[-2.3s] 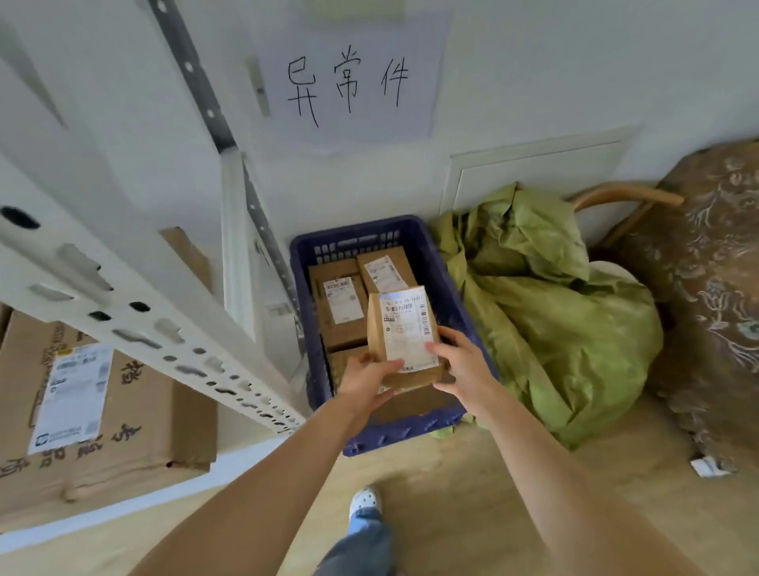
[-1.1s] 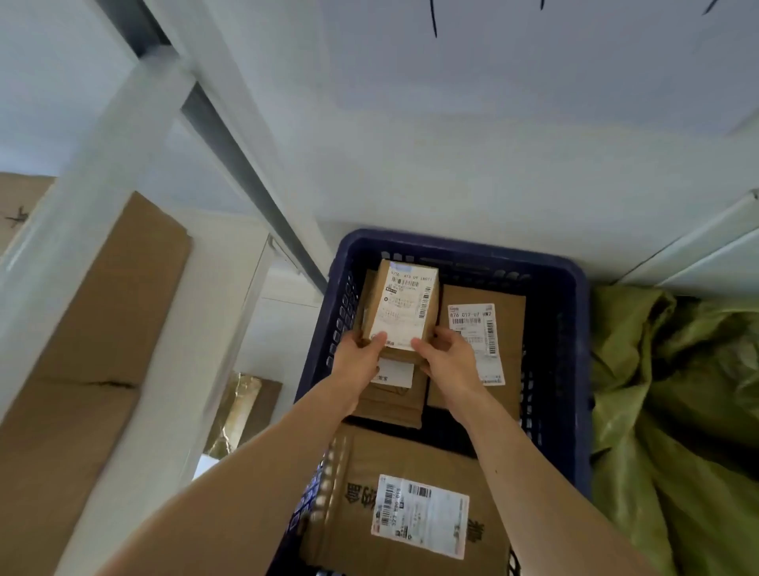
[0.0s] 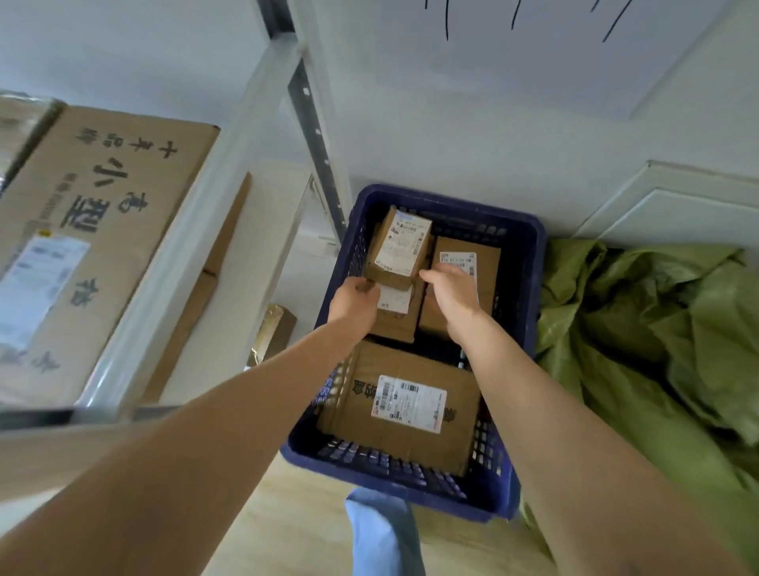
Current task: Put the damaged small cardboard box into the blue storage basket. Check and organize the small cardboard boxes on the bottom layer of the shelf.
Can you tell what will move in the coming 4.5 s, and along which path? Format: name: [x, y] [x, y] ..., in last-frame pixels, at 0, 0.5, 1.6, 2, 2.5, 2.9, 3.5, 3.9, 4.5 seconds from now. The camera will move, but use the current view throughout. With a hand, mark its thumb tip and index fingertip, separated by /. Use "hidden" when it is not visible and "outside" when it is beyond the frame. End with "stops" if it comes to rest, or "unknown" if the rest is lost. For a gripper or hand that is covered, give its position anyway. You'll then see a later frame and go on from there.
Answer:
left hand: [376, 285]/[364, 279] [317, 401]/[318, 374] outside outside outside outside outside outside outside
right hand: [420, 273]/[437, 266] [357, 378]/[384, 351] outside outside outside outside outside outside outside

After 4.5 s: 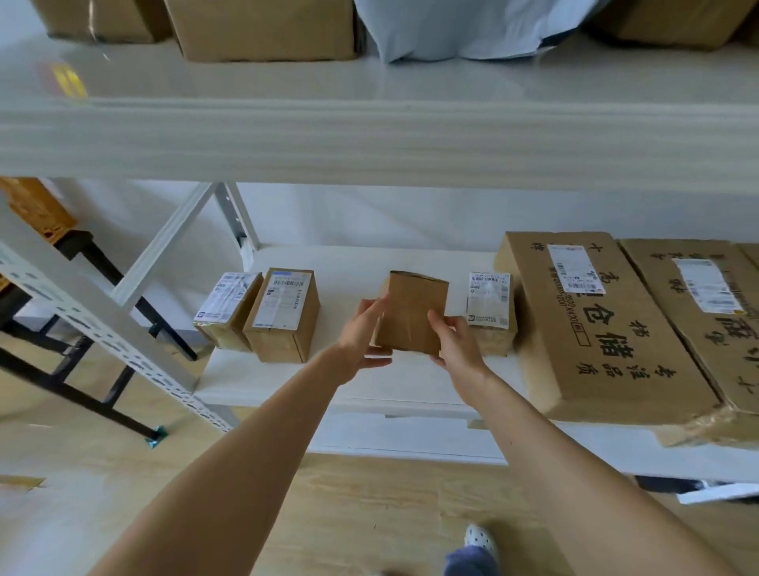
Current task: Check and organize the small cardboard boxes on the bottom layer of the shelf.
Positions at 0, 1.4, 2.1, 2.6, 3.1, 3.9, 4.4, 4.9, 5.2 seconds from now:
small cardboard box with blue-marked label: [412, 312] [427, 301] [406, 291] [418, 313] [428, 311] [424, 307] [422, 309] [430, 307] [430, 300]
left hand: [390, 294]/[390, 305] [387, 281]/[394, 281] [360, 276]/[367, 275] [381, 286]/[379, 302] [386, 294]/[389, 302] [383, 312]/[396, 311] [400, 303]/[399, 313] [390, 292]/[395, 289] [396, 290]/[404, 306]
right hand: [427, 309]/[430, 320] [476, 292]/[454, 294] [429, 345]/[431, 291] [450, 289]/[439, 291] [438, 298]/[449, 301] [429, 301]/[444, 298] [455, 290]/[453, 283] [441, 289]/[450, 294] [459, 290]/[452, 288]

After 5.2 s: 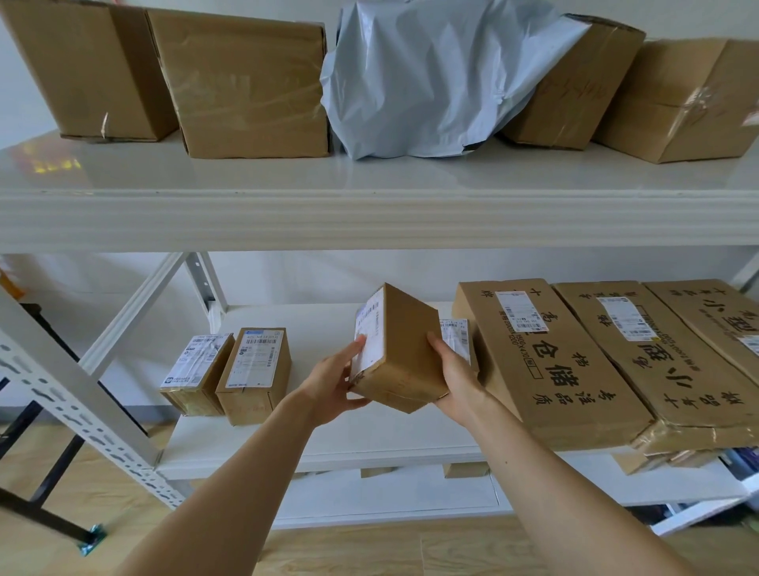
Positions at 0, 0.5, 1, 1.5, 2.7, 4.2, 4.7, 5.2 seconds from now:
small cardboard box with blue-marked label: [398, 347] [398, 365] [393, 366] [400, 360] [394, 352] [401, 365] [398, 350] [397, 356]
left hand: [368, 338]/[376, 353] [401, 350]/[375, 349] [374, 339]/[363, 356] [396, 346]/[367, 332] [391, 332]/[358, 339] [400, 355]/[386, 354] [393, 339]/[389, 364] [376, 333]/[378, 359]
right hand: [424, 334]/[417, 334] [399, 345]/[394, 353] [418, 340]/[426, 320] [402, 343]/[421, 343] [407, 337]/[412, 334] [401, 348]/[399, 365] [409, 329]/[397, 349] [416, 334]/[413, 348]

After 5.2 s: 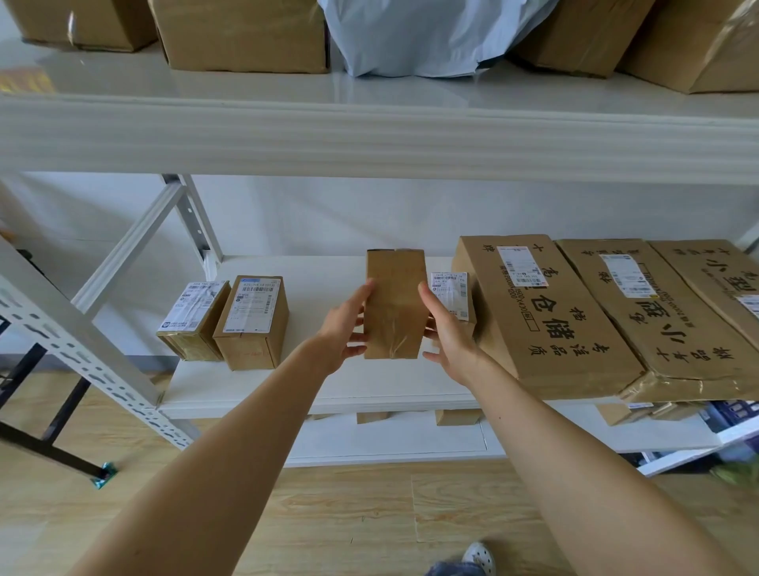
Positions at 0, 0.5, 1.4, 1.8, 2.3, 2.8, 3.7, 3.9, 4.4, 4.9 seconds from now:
small cardboard box with blue-marked label: [395, 303] [397, 300] [388, 305] [387, 303] [384, 311] [345, 319] [315, 321] stops
left hand: [375, 280]/[376, 307] [381, 297]/[368, 307] [385, 292]/[361, 287] [388, 303]/[367, 315] [379, 317]/[357, 291] [343, 332]/[321, 327] [308, 331]/[290, 318] [313, 324]/[295, 301] [425, 308]/[405, 290] [446, 310]/[435, 313]
right hand: [416, 280]/[412, 297] [412, 285]/[416, 296] [395, 295]/[395, 303] [398, 277]/[401, 305] [399, 291]/[399, 304] [356, 338]/[368, 310] [328, 329]/[337, 309] [340, 321]/[351, 304] [445, 313]/[445, 297] [460, 312]/[459, 304]

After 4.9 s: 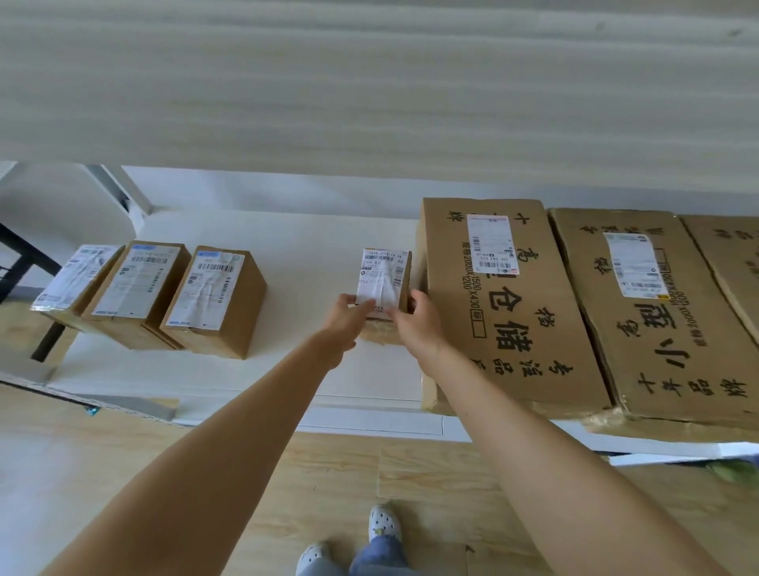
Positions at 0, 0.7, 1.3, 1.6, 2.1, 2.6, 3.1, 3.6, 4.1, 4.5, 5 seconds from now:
small cardboard box with torn flap: [384, 295] [353, 333] [320, 353] [326, 345] [313, 371] [308, 373] [302, 376] [312, 358] [315, 361] [318, 372] [300, 377]
left hand: [373, 301]/[365, 301] [320, 329]/[332, 327] [261, 353]/[297, 357] [263, 327]/[297, 330] [248, 335]/[275, 338] [286, 369]/[278, 362] [286, 377]/[271, 360] [302, 385]/[270, 335] [290, 371]/[263, 334] [287, 380]/[275, 351] [274, 376]/[291, 382]
right hand: [389, 305]/[396, 292] [362, 328]/[382, 325] [379, 393]/[351, 340] [326, 395]/[334, 349] [318, 344]/[330, 340] [309, 367]/[312, 365] [292, 408]/[324, 355] [322, 385]/[349, 356] [345, 369]/[344, 361] [356, 357]/[345, 352] [316, 374]/[325, 352]

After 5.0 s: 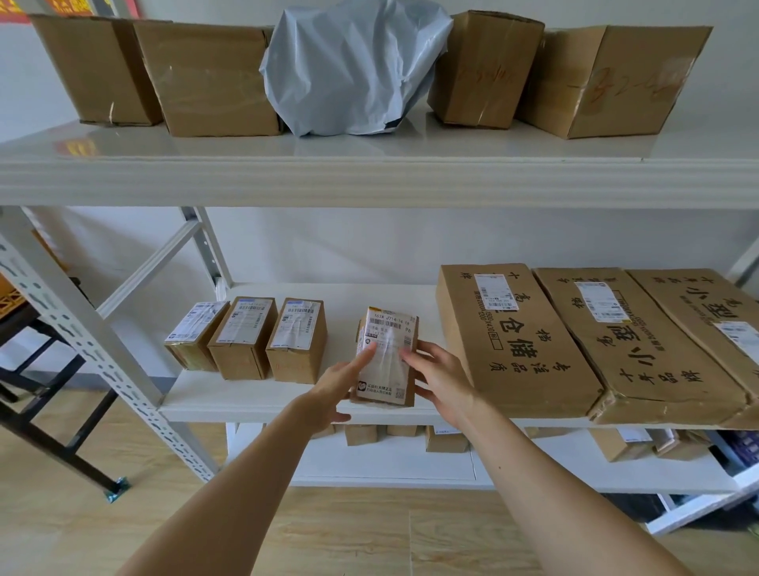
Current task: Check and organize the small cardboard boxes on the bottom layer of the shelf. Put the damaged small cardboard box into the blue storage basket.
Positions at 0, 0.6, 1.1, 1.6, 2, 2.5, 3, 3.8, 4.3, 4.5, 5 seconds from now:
small cardboard box with torn flap: [385, 356] [379, 363] [383, 349] [388, 353] [397, 355] [485, 342] [724, 390] outside outside outside outside
left hand: [376, 345]/[373, 370] [385, 366]/[374, 380] [376, 351]/[358, 357] [385, 349]/[360, 359] [397, 359]/[374, 366] [464, 349]/[454, 341] outside/[698, 400] outside outside outside outside
right hand: [399, 348]/[400, 341] [388, 357]/[396, 349] [384, 336]/[386, 342] [400, 347]/[394, 347] [410, 357]/[407, 358] [516, 336]/[501, 337] [741, 388]/[725, 384] outside outside outside outside

